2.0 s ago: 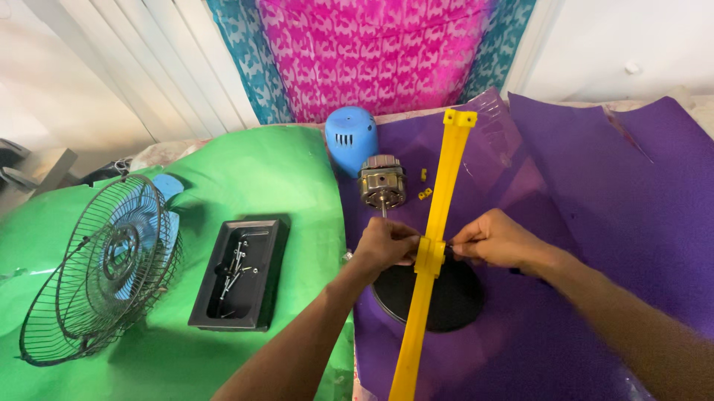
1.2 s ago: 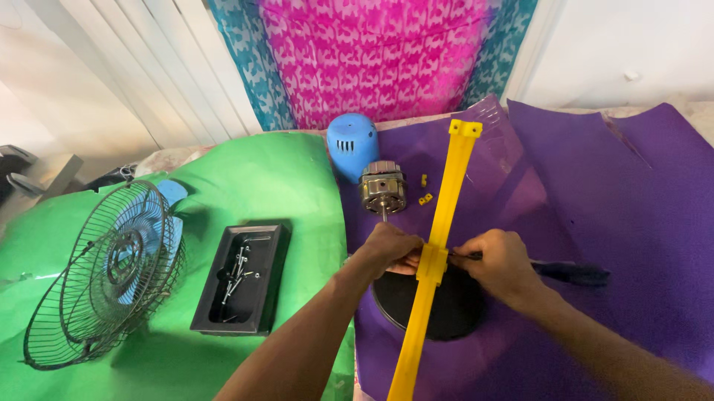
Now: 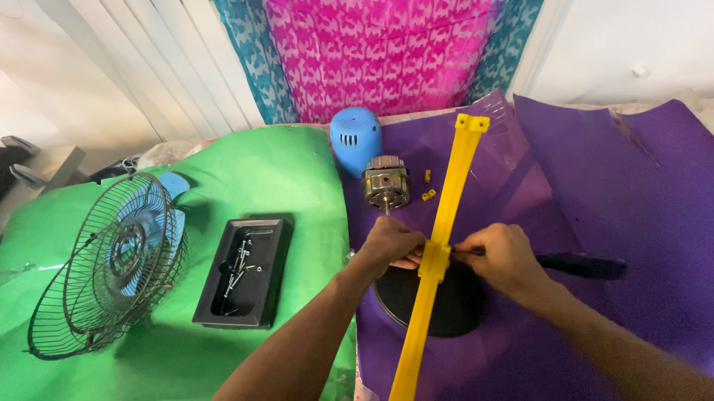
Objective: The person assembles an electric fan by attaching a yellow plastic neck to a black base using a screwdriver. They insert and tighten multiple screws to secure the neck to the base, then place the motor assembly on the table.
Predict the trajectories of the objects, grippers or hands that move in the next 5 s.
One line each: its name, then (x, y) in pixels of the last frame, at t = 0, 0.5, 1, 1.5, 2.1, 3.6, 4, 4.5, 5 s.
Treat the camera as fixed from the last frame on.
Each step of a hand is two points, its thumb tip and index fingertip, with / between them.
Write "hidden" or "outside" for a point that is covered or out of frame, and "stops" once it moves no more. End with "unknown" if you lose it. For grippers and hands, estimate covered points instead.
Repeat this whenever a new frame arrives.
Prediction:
black-handled screwdriver: (549, 262) (528, 280) (546, 272) (528, 278) (545, 271) hidden hidden (524, 285) hidden
right hand: (456, 254)/(458, 246) (458, 253)/(456, 262) (457, 254)/(457, 251) (457, 252)/(459, 264) (455, 256)/(460, 255) (455, 256)/(455, 264) (453, 256)/(456, 268) (459, 254)/(452, 264) (455, 258)/(449, 259)

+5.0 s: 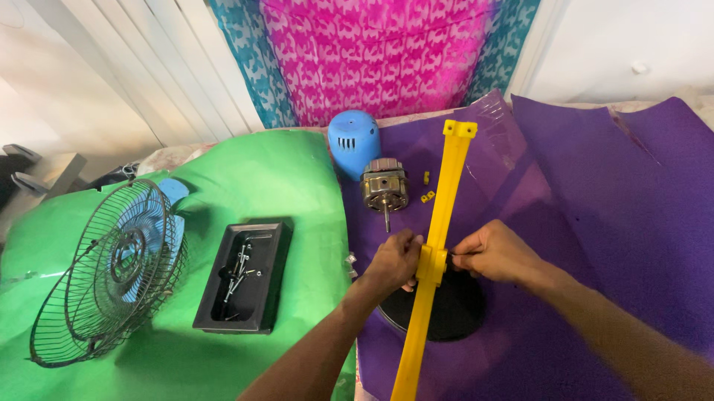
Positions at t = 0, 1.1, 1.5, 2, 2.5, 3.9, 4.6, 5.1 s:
yellow curved plastic fan neck: (432, 264) (433, 263) (433, 262) (435, 263) (435, 265) (439, 245) (458, 244) (459, 249)
round black fan base: (432, 301) (432, 301) (432, 301) (432, 301) (432, 301) (418, 283) (436, 281) (437, 283)
black-handled screwdriver: hidden (459, 247) (477, 245) hidden hidden (522, 312) (529, 319) (527, 314)
left hand: (422, 237)/(419, 250) (419, 240)/(416, 252) (403, 237)/(407, 257) (409, 230)/(413, 241) (414, 229)/(413, 239) (408, 205)/(410, 223) (445, 228)/(440, 236) (450, 229)/(450, 230)
right hand: (455, 260)/(449, 261) (465, 255)/(461, 246) (476, 250)/(470, 235) (460, 265)/(455, 260) (456, 270)/(451, 262) (450, 232)/(427, 231) (462, 228)/(440, 225) (463, 229)/(448, 239)

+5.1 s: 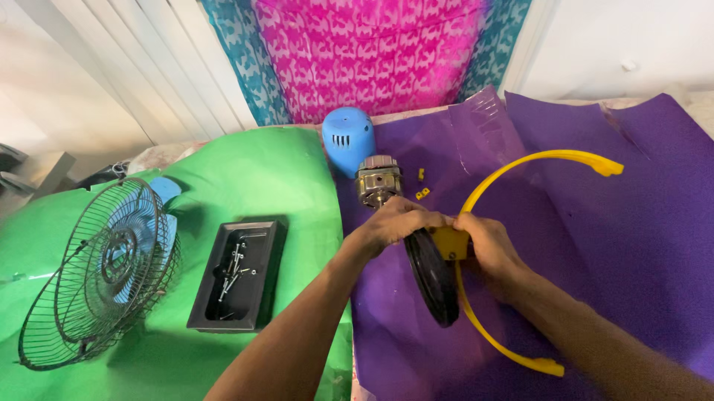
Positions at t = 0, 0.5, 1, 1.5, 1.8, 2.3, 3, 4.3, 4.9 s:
yellow curved plastic fan neck: (453, 242) (454, 247) (443, 234) (444, 215) (436, 217) (435, 229) (427, 244) stops
round black fan base: (431, 275) (432, 281) (420, 270) (436, 248) (437, 253) (437, 265) (430, 280) stops
black-handled screwdriver: (519, 304) (517, 299) (515, 293) (463, 243) (459, 246) hidden hidden hidden hidden
left hand: (444, 221)/(444, 223) (448, 228)/(426, 235) (443, 217)/(430, 207) (432, 209)/(430, 211) (448, 220)/(432, 219) (439, 225)/(422, 219) (434, 225)/(418, 236) (430, 226)/(420, 240) (429, 228)/(420, 240)
right hand: (457, 222)/(442, 232) (462, 231)/(441, 241) (450, 221)/(439, 222) (439, 212)/(442, 205) (447, 226)/(445, 207) (445, 237)/(442, 222) (451, 233)/(437, 240) (445, 235)/(446, 239) (442, 235)/(447, 244)

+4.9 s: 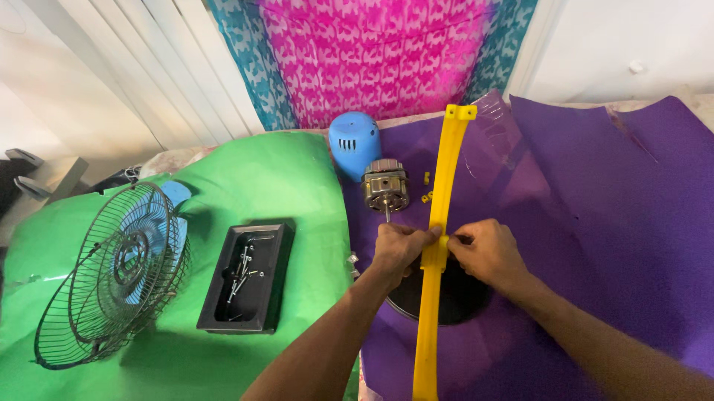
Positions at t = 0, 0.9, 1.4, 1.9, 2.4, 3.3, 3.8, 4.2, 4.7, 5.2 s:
yellow curved plastic fan neck: (435, 251) (436, 251) (437, 251) (438, 251) (437, 250) (415, 249) stops
small silver screw: hidden hidden hidden hidden hidden (399, 264) (348, 240) (277, 212) hidden hidden
left hand: (436, 231)/(427, 243) (437, 231)/(427, 245) (439, 231)/(430, 245) (440, 232)/(429, 243) (440, 232)/(428, 242) (397, 244)/(399, 267) (346, 230)/(345, 250) (280, 210)/(281, 221) (253, 214)/(257, 208) (212, 229)/(223, 229)
right hand: (449, 238)/(454, 247) (450, 237)/(450, 241) (451, 240)/(459, 239) (455, 240)/(450, 245) (458, 238)/(456, 248) (403, 270)/(407, 267) (362, 257)/(370, 243) (342, 261)/(349, 247) (350, 262)/(356, 248) (380, 257)/(383, 245)

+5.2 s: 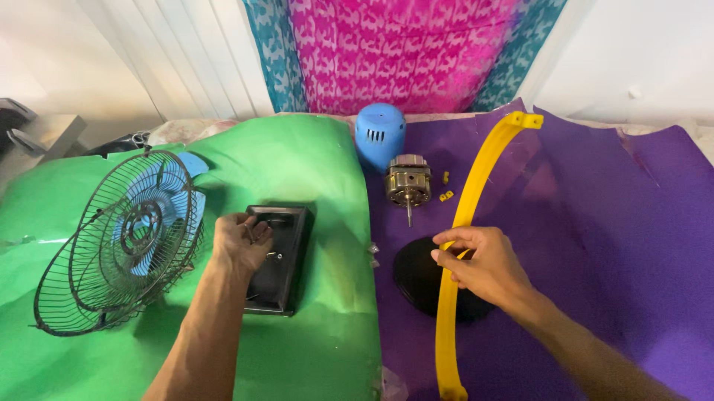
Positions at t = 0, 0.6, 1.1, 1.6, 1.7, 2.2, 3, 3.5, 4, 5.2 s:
yellow curved plastic fan neck: (456, 245) (456, 245) (456, 245) (454, 252) (453, 254) (458, 251) (449, 246) (448, 245) (446, 247) (448, 226)
round black fan base: (446, 278) (446, 278) (446, 278) (441, 285) (441, 285) (444, 282) (433, 275) (431, 271) (428, 275) (438, 258)
black-handled screwdriver: (546, 310) (546, 310) (550, 316) (535, 314) (532, 313) (537, 305) (518, 271) (509, 272) (494, 274) (564, 290)
left hand: (243, 216)/(253, 218) (244, 217)/(251, 220) (384, 220)/(386, 218) (471, 274)/(443, 246) (471, 274)/(440, 247) (476, 270)/(445, 242) (458, 263)/(441, 238) (435, 253)/(426, 245) (434, 256)/(424, 255) (449, 244)/(443, 231)
right hand: (436, 255)/(436, 244) (469, 250)/(468, 242) (487, 277)/(489, 252) (497, 276)/(484, 260) (500, 282)/(490, 263) (506, 262)/(498, 261) (497, 269)/(483, 258) (488, 270)/(475, 259) (478, 273)/(468, 266) (492, 249)/(483, 244)

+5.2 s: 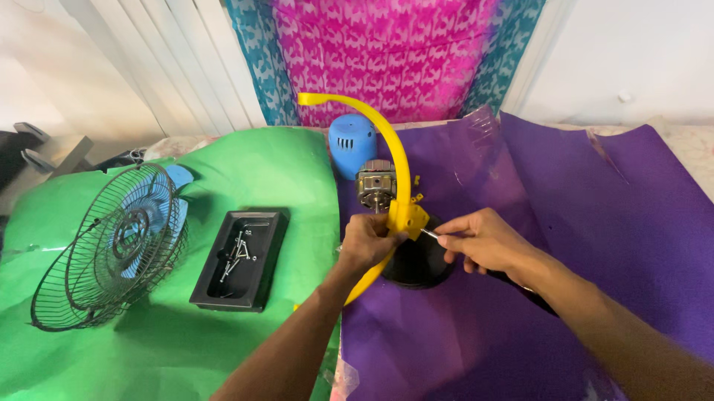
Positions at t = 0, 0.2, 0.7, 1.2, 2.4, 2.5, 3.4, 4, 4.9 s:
yellow curved plastic fan neck: (405, 218) (411, 218) (417, 219) (419, 220) (414, 241) (413, 241) (414, 250) (416, 246) (388, 202)
round black fan base: (413, 254) (420, 257) (422, 260) (424, 259) (416, 270) (415, 271) (412, 277) (417, 276) (422, 223)
black-handled screwdriver: (496, 274) (497, 274) (487, 272) (489, 272) (438, 261) (506, 273) (489, 294) (449, 258) (505, 298)
left hand: (407, 236)/(404, 224) (407, 235)/(413, 219) (412, 235)/(419, 220) (415, 234)/(419, 220) (401, 250)/(399, 248) (401, 249)/(399, 248) (397, 254)/(397, 254) (426, 244)/(405, 245) (393, 209)/(384, 191)
right hand: (441, 239)/(436, 235) (440, 235)/(436, 236) (438, 244)/(434, 246) (439, 241)/(434, 246) (431, 264)/(430, 263) (432, 264)/(430, 256) (427, 271)/(430, 278) (442, 262)/(438, 257) (475, 265)/(469, 254)

